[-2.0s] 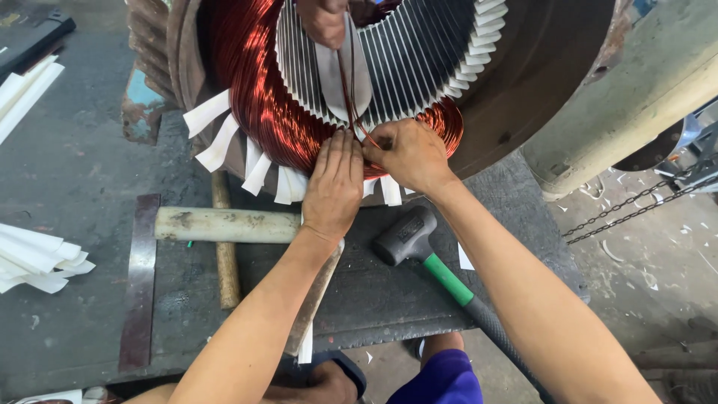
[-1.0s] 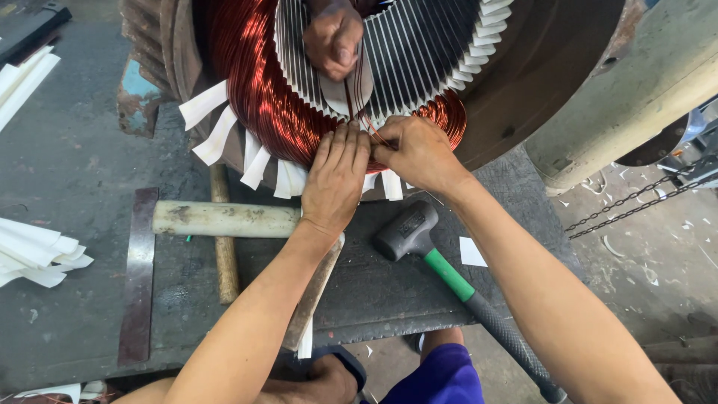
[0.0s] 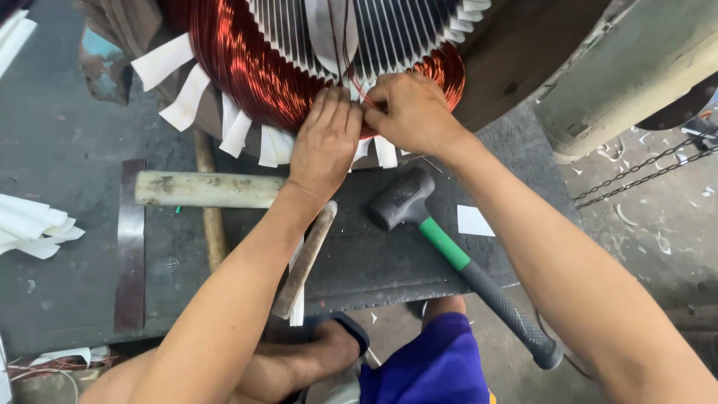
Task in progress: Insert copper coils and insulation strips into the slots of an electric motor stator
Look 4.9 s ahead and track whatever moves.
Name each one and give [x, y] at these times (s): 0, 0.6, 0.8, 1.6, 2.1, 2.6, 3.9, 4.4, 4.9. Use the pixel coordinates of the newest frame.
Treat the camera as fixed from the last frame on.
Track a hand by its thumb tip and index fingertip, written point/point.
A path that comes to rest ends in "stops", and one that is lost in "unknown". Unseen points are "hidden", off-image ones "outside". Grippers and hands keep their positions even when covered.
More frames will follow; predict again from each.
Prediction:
long white insulation strip: [297, 286] [297, 286] [297, 286] [297, 286] [297, 286] [297, 286] [486, 252] [490, 237] [391, 215]
loose copper wire strands: [361, 92] [360, 56] [350, 69] [351, 78] [366, 80] [366, 80] [366, 80] [366, 80] [364, 67]
left hand: [348, 115]/[355, 108] [341, 121]/[354, 105] [350, 117]/[350, 105] [349, 116]/[352, 105] [352, 121]/[356, 105] [348, 119]/[354, 108] [351, 117]/[354, 104] [351, 118]/[356, 102] [350, 134]/[352, 116]
right hand: [369, 110]/[379, 125] [356, 17]/[356, 29] [330, 21]/[352, 32] [333, 108]/[340, 39] [347, 226]/[343, 221] [293, 321]/[269, 316] [551, 180]/[556, 182] [529, 170]/[547, 128] [331, 127]/[316, 102]

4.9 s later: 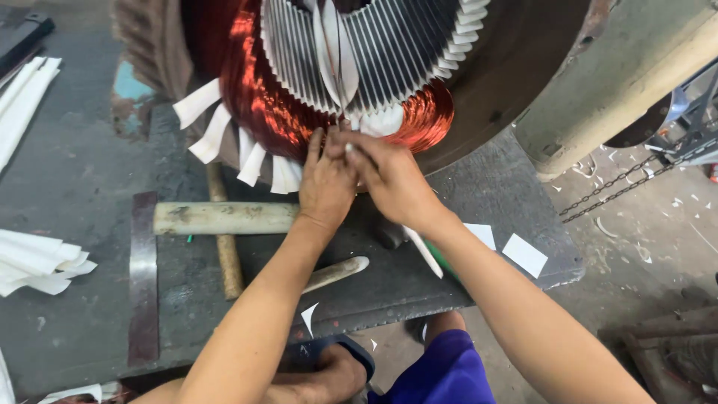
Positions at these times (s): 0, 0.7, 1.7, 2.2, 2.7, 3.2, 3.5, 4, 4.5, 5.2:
long white insulation strip: [406, 230] [368, 188] hidden hidden hidden [394, 206] [390, 205] [380, 207] [383, 200] [388, 197]
loose copper wire strands: [365, 102] [363, 86] [398, 82] [389, 85] [378, 100] [380, 104] [374, 105] [369, 106] stops
left hand: [355, 161]/[355, 145] [359, 153]/[356, 139] [353, 154]/[354, 136] [356, 156]/[355, 138] [355, 159]/[356, 147] [355, 157]/[355, 146] [354, 158]/[356, 146] [349, 161]/[351, 151] [334, 168]/[342, 152] [371, 183]/[364, 152]
right hand: [344, 154]/[330, 133] [347, 129]/[345, 115] [354, 121]/[357, 116] [349, 122]/[349, 119] [350, 115]/[354, 116] [350, 119]/[354, 121] [347, 116]/[351, 117] [345, 113]/[348, 113] [338, 112]/[347, 119] [342, 116]/[346, 116]

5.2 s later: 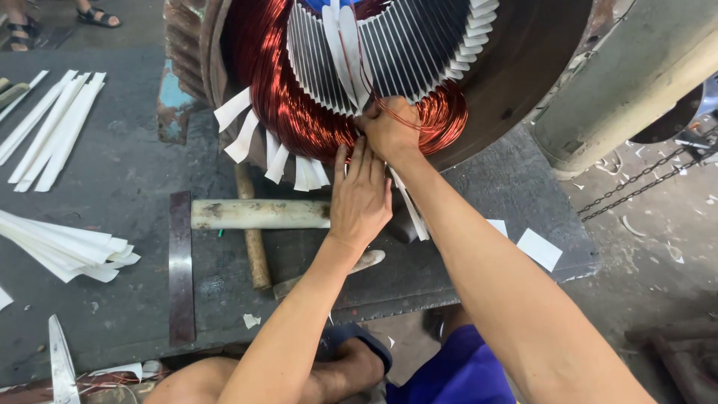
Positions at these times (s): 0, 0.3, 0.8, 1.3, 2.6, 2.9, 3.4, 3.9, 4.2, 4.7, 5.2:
flat pointed wooden stick: [331, 274] [331, 274] [331, 274] [331, 274] [331, 274] [331, 274] [349, 268] [344, 241] [370, 235] [335, 275] [335, 275]
long white insulation strip: [404, 195] [408, 201] [403, 217] [401, 221] [389, 189] [419, 174] [418, 181] stops
loose copper wire strands: [384, 108] [381, 109] [374, 99] [383, 113] hidden [503, 59] [525, 56] [591, 25] [589, 27] [565, 51] [597, 21]
left hand: [388, 181]/[381, 152] [389, 186]/[383, 159] [377, 180]/[379, 155] [365, 183]/[370, 167] [352, 147]/[353, 142] [443, 131]/[432, 114] [351, 258]/[330, 243] [342, 257]/[324, 280] [369, 251]/[353, 241] [199, 280]/[155, 287] [160, 306]/[144, 319]
right hand: [359, 119]/[364, 119] [358, 123]/[364, 123] [360, 121]/[366, 125] [360, 121]/[368, 124] [357, 118]/[363, 124] [466, 47]/[459, 41] [478, 10]/[428, 45] [456, 79]/[450, 80] [452, 91]/[448, 95] [445, 93]/[455, 114] [445, 95]/[452, 93]

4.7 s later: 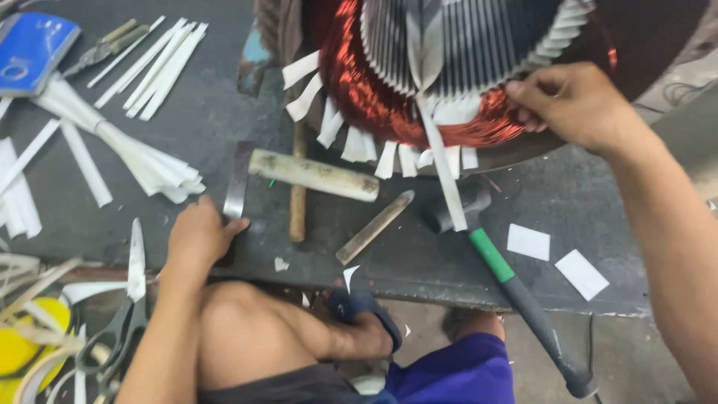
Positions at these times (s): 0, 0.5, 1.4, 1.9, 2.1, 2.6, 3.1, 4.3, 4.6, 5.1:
black mallet with green and grey handle: [498, 265] [498, 265] [498, 265] [497, 258] [507, 262] [478, 154] [488, 113] [483, 132] [497, 107] [480, 135]
flat dark brown blade tool: [234, 204] [223, 206] [425, 97] [421, 104] [419, 102] [416, 126] [416, 104] [418, 110] [418, 114] [417, 117]
loose copper wire strands: [608, 49] [618, 34] [552, 32] [548, 46] stops
left hand: [245, 220]/[210, 216] [212, 235]/[198, 242] [428, 151]/[414, 110] [421, 150]/[432, 134] [419, 146]/[427, 128] [430, 157]/[413, 128] [429, 153]/[416, 125] [432, 152]/[424, 124] [431, 150]/[421, 129] [428, 151]/[417, 128]
right hand: [508, 86]/[515, 110] [509, 88]/[517, 87] [502, 91]/[511, 74] [471, 271]/[497, 243] [499, 271]/[509, 267] [459, 160]/[455, 121] [472, 118]/[473, 79] [463, 128]/[456, 103] [471, 98]/[465, 68] [461, 132]/[455, 108]

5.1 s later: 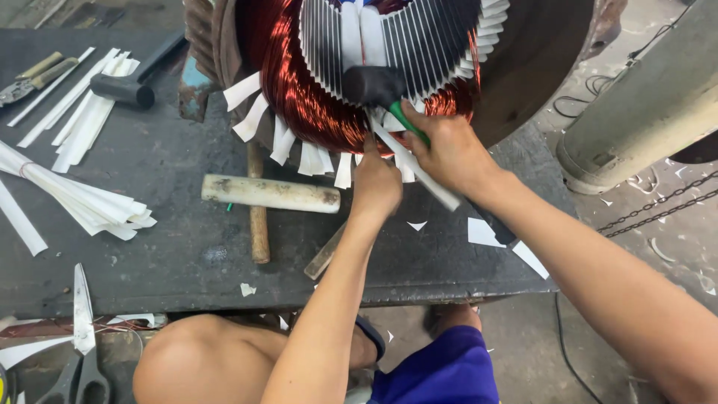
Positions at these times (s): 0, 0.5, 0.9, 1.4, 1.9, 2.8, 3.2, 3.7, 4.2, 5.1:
black mallet with green and grey handle: [426, 139] [437, 129] [437, 127] [441, 120] [446, 113] [499, 214] [490, 250] [445, 220] stops
flat dark brown blade tool: [368, 128] [372, 114] [374, 115] [370, 112] [367, 126] [338, 238] [356, 209] [364, 195] stops
long white insulation strip: [415, 166] [415, 166] [415, 166] [415, 166] [415, 166] [415, 166] [415, 166] [417, 163] [414, 175] [438, 266]
loose copper wire strands: [475, 62] [475, 62] [475, 62] [475, 62] [475, 62] [475, 62] [475, 62] [475, 62] [475, 62] [371, 94]
left hand: [383, 159]/[370, 138] [378, 160]/[361, 134] [379, 151]/[364, 135] [370, 168]/[352, 127] [369, 174]/[361, 122] [328, 257]/[327, 268] [351, 208]/[335, 194] [388, 166]/[380, 131] [375, 159]/[381, 135] [361, 148]/[374, 126]
right hand: [410, 138]/[401, 116] [419, 132]/[410, 104] [415, 125]/[410, 99] [424, 113]/[427, 77] [426, 109]/[428, 72] [480, 215]/[474, 174] [475, 207]/[481, 186] [367, 120]/[374, 121] [366, 124]/[372, 126] [381, 141]/[386, 140]

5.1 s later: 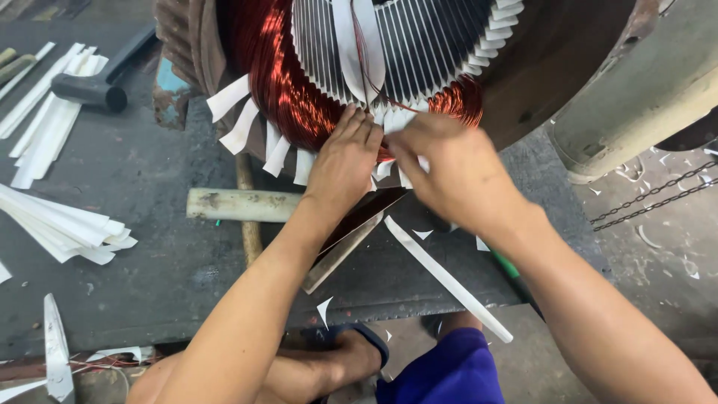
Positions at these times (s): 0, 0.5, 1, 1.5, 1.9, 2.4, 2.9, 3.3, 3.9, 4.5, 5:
loose copper wire strands: [390, 102] [396, 104] [370, 96] [373, 100] [373, 99] [371, 101] [384, 102] [366, 101] [370, 99] [376, 103] [377, 102]
left hand: [364, 153]/[378, 129] [364, 154]/[382, 123] [375, 141]/[377, 125] stops
right hand: [393, 151]/[398, 148] [413, 82]/[400, 82] [358, 86]/[385, 96] [367, 86]/[380, 101] [367, 86]/[381, 101] [369, 86]/[379, 100] [370, 89]/[380, 92] [378, 121]/[374, 112] [371, 114]/[373, 110] [378, 121]/[374, 120] [377, 124]/[372, 117]

